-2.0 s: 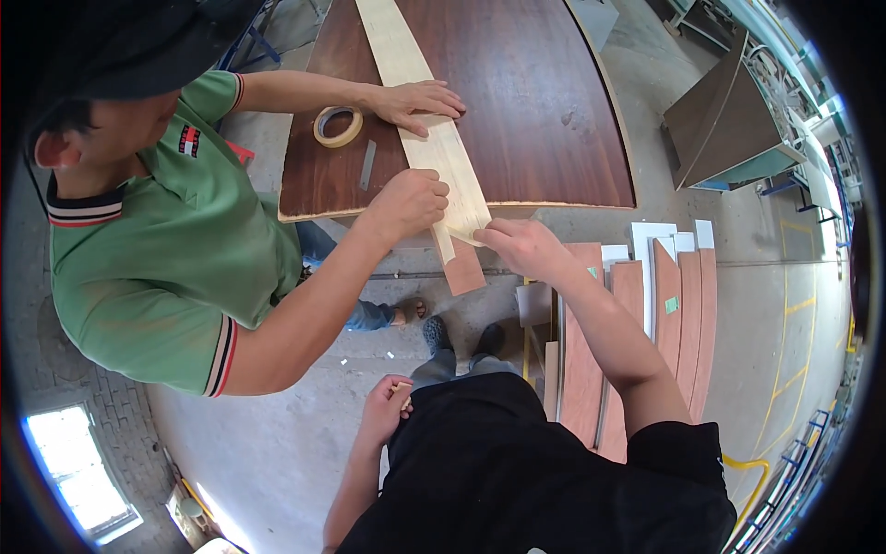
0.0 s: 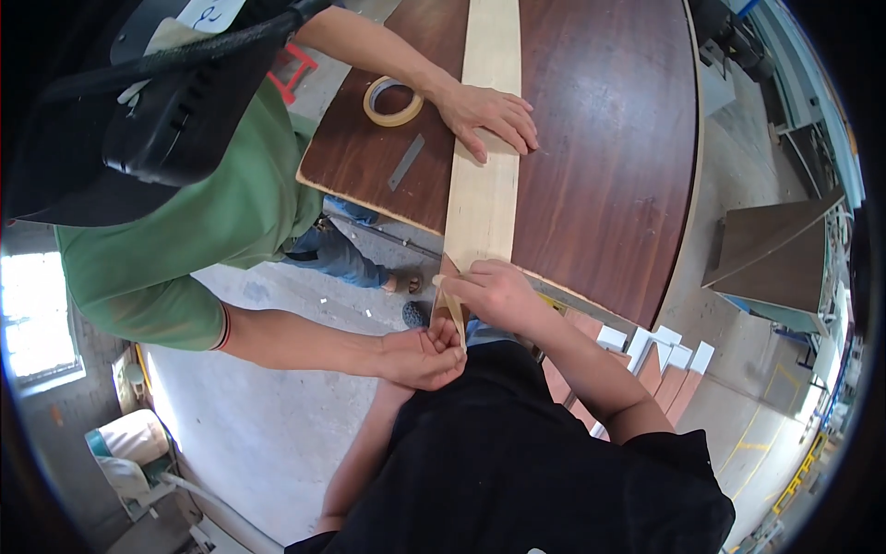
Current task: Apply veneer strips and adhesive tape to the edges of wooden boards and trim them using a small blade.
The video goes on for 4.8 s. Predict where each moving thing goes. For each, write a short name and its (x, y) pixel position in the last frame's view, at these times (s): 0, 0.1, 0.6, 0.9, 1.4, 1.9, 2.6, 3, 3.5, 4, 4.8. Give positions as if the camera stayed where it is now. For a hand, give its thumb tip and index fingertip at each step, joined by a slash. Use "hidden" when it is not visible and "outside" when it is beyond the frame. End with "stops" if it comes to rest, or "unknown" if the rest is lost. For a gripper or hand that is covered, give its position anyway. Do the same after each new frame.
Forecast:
small angled plywood offcut: (448, 277) (448, 277) (448, 277) (448, 277) (448, 277) (448, 277) (448, 277) (448, 277) (448, 277) (448, 277) (449, 233)
strip of masking tape: (451, 305) (453, 320) (478, 367) (457, 415) (374, 444) (377, 441) (382, 437) hidden hidden hidden hidden
left hand: (449, 334)/(451, 329) (453, 351)/(458, 350) (409, 353)/(417, 347) (413, 381)/(428, 376) (362, 408)/(382, 408) (352, 419)/(370, 415) (386, 438)/(380, 413) (371, 442)/(345, 414) (337, 418)/(340, 412) (380, 335)/(381, 327) (433, 253)/(440, 253)
right hand: (472, 304)/(454, 285) (469, 319)/(454, 307) (473, 358)/(476, 352) (454, 405)/(451, 393) (371, 453)/(354, 439) (346, 466)/(337, 456) (385, 428)/(357, 405) (383, 414)/(382, 381) (502, 422)/(500, 436) (514, 370)/(512, 370) (550, 261)/(551, 251)

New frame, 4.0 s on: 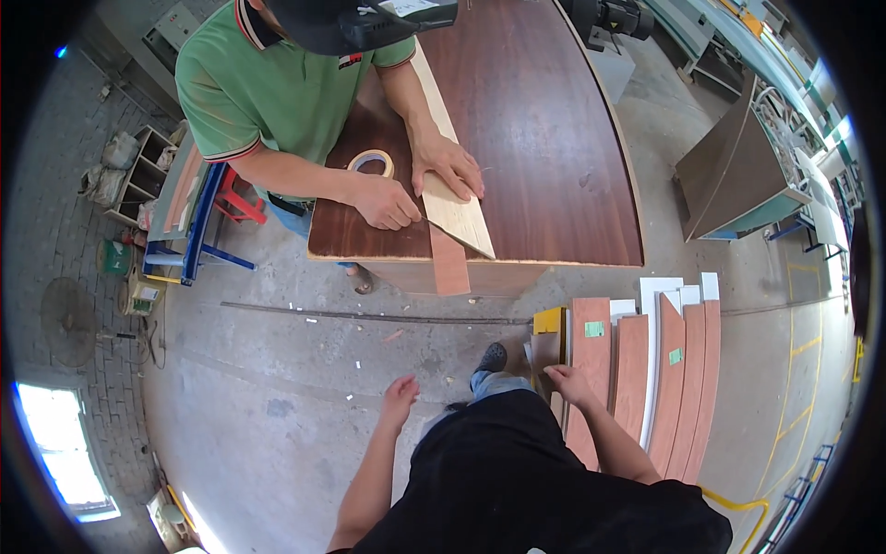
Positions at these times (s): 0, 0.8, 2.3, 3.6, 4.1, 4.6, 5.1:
small angled plywood offcut: (448, 263) (447, 273) (415, 271) (435, 279) (434, 280) (437, 280) (451, 272)
left hand: (415, 386)/(413, 380) (438, 281)/(443, 282) (410, 276)/(413, 274) (425, 285)/(430, 284) (425, 284)/(428, 283) (431, 286)/(434, 283) (450, 284)/(446, 271)
right hand: (548, 370)/(546, 374) (531, 245)/(529, 239) (528, 232)/(528, 229) stops

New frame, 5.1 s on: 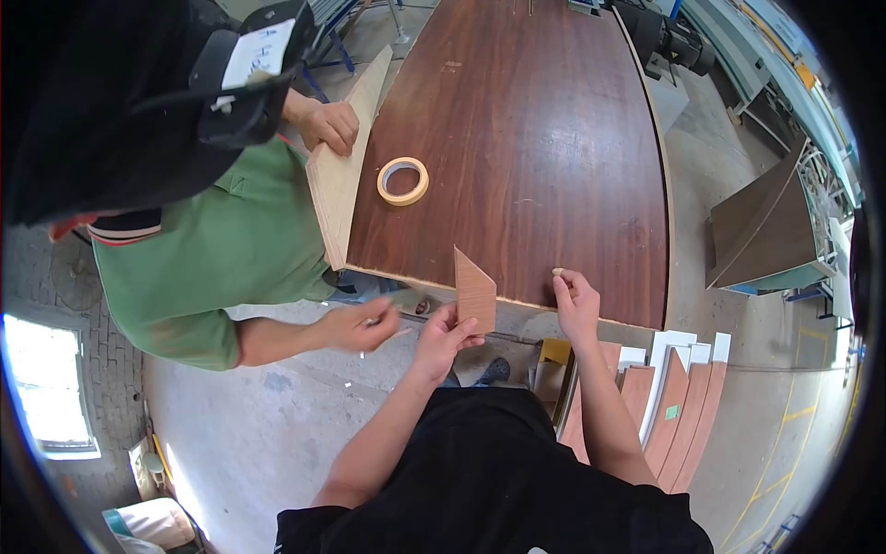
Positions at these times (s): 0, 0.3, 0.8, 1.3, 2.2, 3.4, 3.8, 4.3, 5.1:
small angled plywood offcut: (475, 295) (489, 299) (481, 303) (486, 308) (488, 356) (503, 361) (496, 357) (505, 361) (513, 363)
strip of masking tape: hidden hidden hidden hidden (522, 338) (536, 337) (527, 335) (537, 342) (542, 347)
left hand: (473, 319)/(471, 303) (483, 324)/(485, 307) (469, 318)/(469, 295) (455, 308)/(449, 277) (444, 321)/(443, 313) (464, 358)/(461, 353) (454, 350)/(453, 347) (475, 358)/(468, 353) (483, 367)/(479, 364)
right hand: (559, 279)/(560, 273) (549, 280)/(549, 270) (499, 327)/(504, 304) (509, 328)/(514, 309) (497, 346)/(487, 323) (512, 339)/(502, 314) (508, 336)/(496, 317) (515, 344)/(504, 325) (524, 347)/(515, 326)

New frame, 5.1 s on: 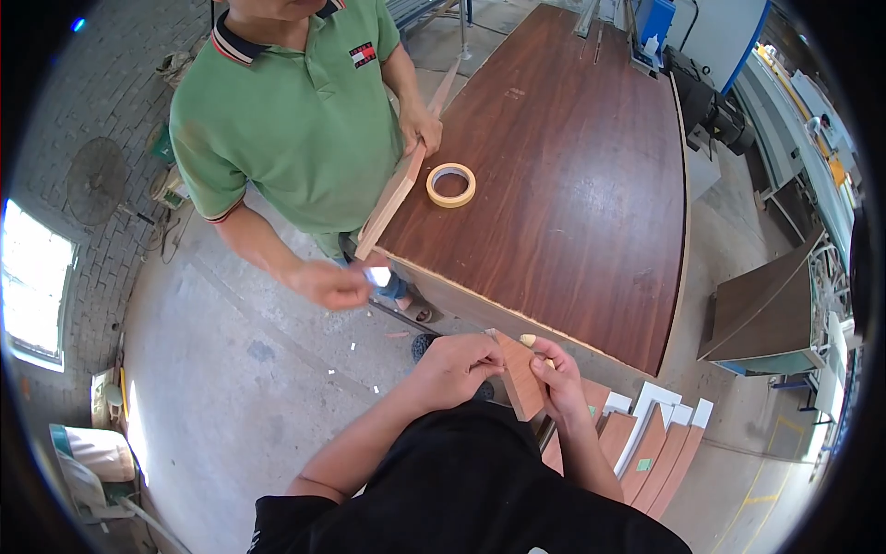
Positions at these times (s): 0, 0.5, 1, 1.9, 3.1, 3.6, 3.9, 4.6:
small angled plywood offcut: (519, 374) (546, 341) (568, 334) (541, 345) (539, 342) (551, 340) (552, 345) (547, 347)
strip of masking tape: (550, 364) hidden hidden (571, 350) (571, 355) hidden hidden hidden
left hand: (498, 367)/(495, 363) (502, 367)/(499, 364) (540, 302)/(541, 297) (524, 332)/(522, 328) (528, 341)/(526, 327) (537, 342)/(534, 324) (541, 370)/(553, 352) (537, 364)/(545, 355)
right hand: (534, 360)/(528, 340) (566, 334)/(557, 319) (586, 331)/(576, 315) (558, 337)/(558, 319) (555, 341)/(568, 318) (565, 332)/(561, 318) (564, 337)/(557, 324) (556, 339)/(546, 324)

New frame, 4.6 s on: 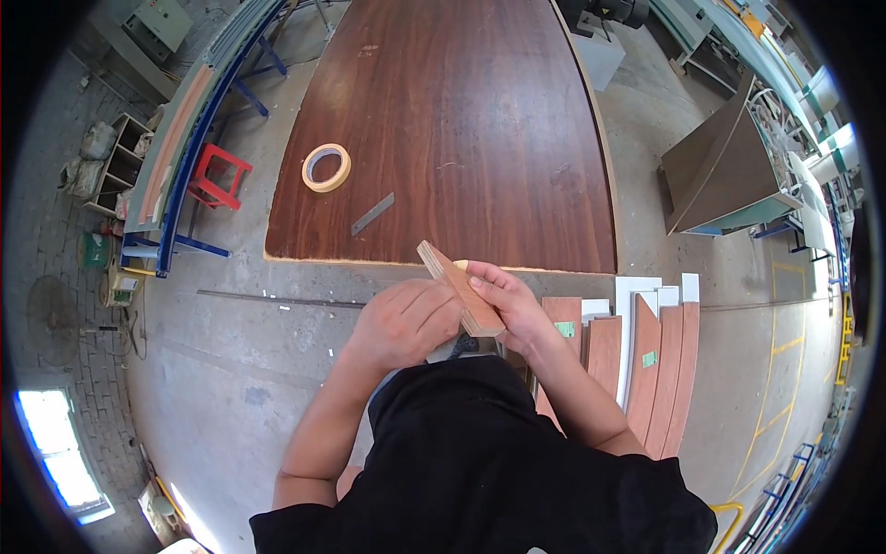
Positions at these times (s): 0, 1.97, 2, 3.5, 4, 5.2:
small angled plywood offcut: (464, 292) (463, 295) (464, 295) (430, 304) (409, 287) (354, 277)
strip of masking tape: hidden hidden hidden (468, 312) hidden (397, 284)
left hand: (454, 316)/(455, 305) (419, 269)/(424, 264) (422, 272)/(427, 267) (430, 305)/(427, 276) (413, 307)/(415, 277) (360, 281)/(356, 254)
right hand: (475, 278)/(461, 266) (477, 286)/(469, 270) (477, 286)/(469, 269) (440, 313)/(454, 268) (411, 315)/(437, 273) (363, 289)/(371, 258)

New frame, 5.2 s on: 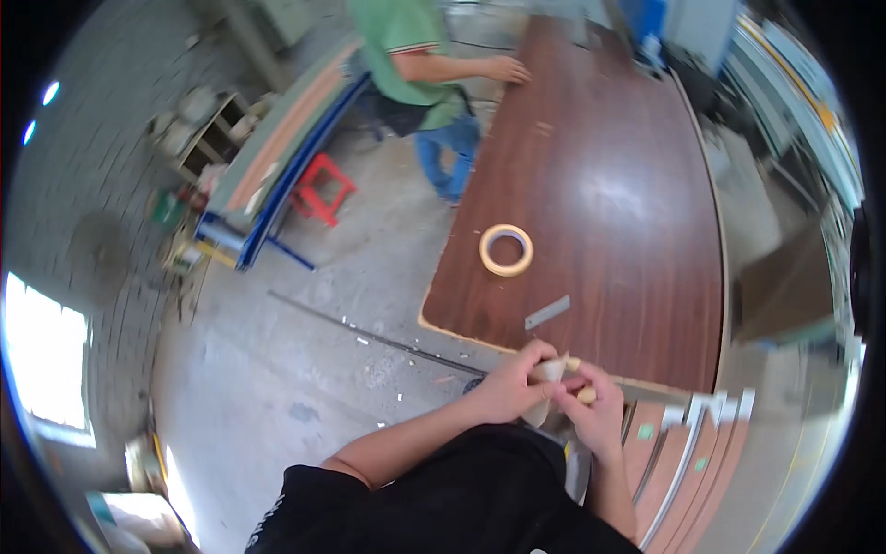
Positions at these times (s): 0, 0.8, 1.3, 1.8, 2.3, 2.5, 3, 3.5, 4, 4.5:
small angled plywood offcut: (545, 381) (375, 375) (304, 309) (285, 193) (324, 178) (327, 186) (320, 206) (317, 196) (316, 198) (302, 186)
strip of masking tape: (586, 395) (402, 369) (322, 299) (301, 193) hidden hidden hidden hidden hidden hidden
left hand: (554, 387)/(551, 361) (392, 379)/(374, 365) (307, 306)/(302, 295) (285, 188)/(283, 185) (254, 179)/(255, 182) (256, 178)/(256, 181) (259, 179)/(259, 183) stops
right hand: (553, 393)/(563, 367) (391, 382)/(379, 343) (315, 308)/(306, 278) (289, 203)/(294, 185) (320, 176)/(335, 168) (323, 180)/(340, 175) (314, 201)/(333, 199) (313, 190)/(328, 187) (311, 193)/(328, 189) (281, 173)/(283, 167)

